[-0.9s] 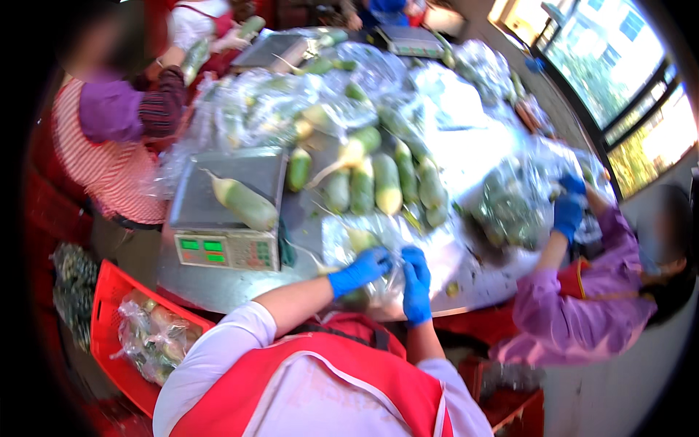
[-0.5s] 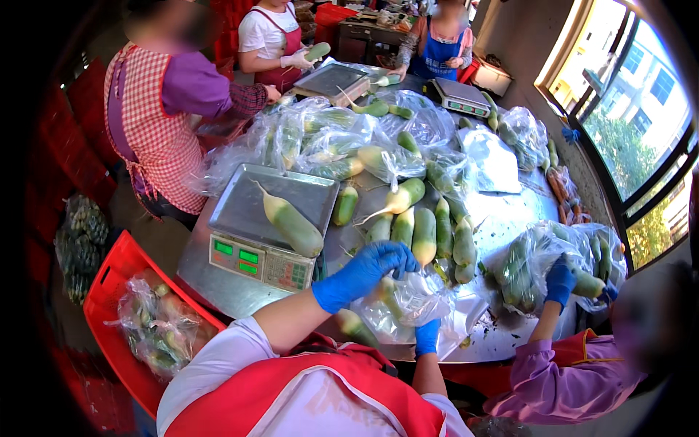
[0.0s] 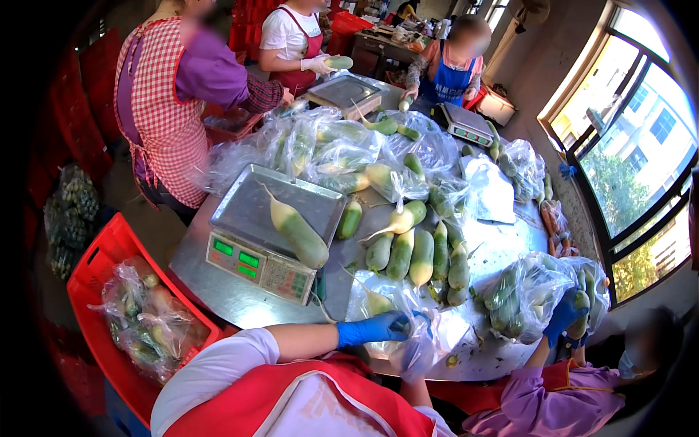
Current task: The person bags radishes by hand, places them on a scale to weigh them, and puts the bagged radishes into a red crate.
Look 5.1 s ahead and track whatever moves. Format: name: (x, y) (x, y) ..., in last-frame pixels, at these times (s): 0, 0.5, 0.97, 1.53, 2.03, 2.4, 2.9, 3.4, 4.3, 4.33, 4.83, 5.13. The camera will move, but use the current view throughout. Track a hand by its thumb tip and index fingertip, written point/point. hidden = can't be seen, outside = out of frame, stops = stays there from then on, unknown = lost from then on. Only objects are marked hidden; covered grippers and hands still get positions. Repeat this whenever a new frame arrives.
green and white radish with a long root: (297, 233) (297, 233) (297, 233) (297, 233) (297, 233) (297, 233) (291, 225) (378, 233) (361, 319) (363, 320) (377, 306) (353, 306)
clear plastic bag: (418, 341) (406, 329) (371, 320) (357, 319) (362, 314) (347, 320) (314, 327) (303, 308) (319, 302) (319, 303) (329, 321) (326, 307)
left hand: (405, 338)/(406, 326) (402, 314)/(398, 312) (350, 314)/(354, 301) (318, 301)/(320, 291) (318, 307)/(312, 306) (316, 320)/(308, 279) (291, 322)/(296, 315) (276, 301)/(284, 304) (304, 256)/(314, 262) (303, 255)/(314, 262) (312, 277)/(327, 282) (312, 267)/(327, 271)
right hand: (415, 331)/(418, 319) (415, 327)/(417, 318) (439, 308)/(406, 296) (388, 318)/(385, 319) (412, 313)/(410, 311) (385, 300)/(389, 308) (300, 250)/(310, 219) (392, 256)/(369, 236) (371, 343)/(369, 309) (375, 343)/(368, 312) (398, 323)/(365, 303) (364, 338)/(367, 297)

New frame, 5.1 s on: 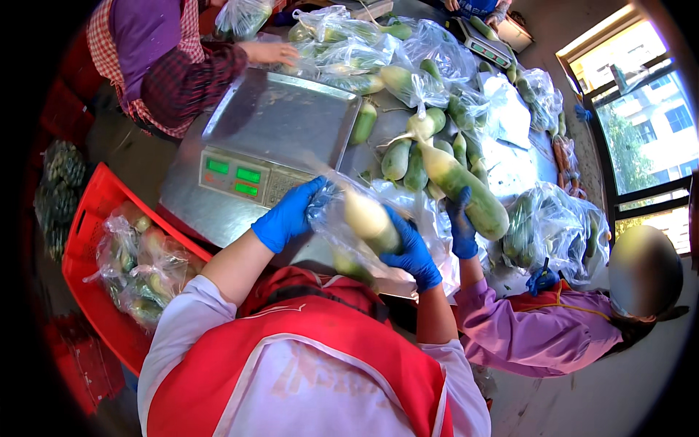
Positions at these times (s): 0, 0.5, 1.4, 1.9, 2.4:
green and white radish with a long root: (371, 222) (386, 237) (391, 254) (406, 238) hidden
clear plastic bag: (341, 224) (365, 225) (378, 234) (403, 232) (389, 237)
left hand: (325, 178)/(341, 182) (320, 206)/(325, 197) (331, 162)/(327, 172) (346, 157)/(361, 163) (445, 265)/(453, 257)
right hand: (383, 258)/(386, 211) (393, 267)/(400, 232) (415, 284)/(426, 254) (471, 286)/(480, 283) (468, 278)/(465, 277)

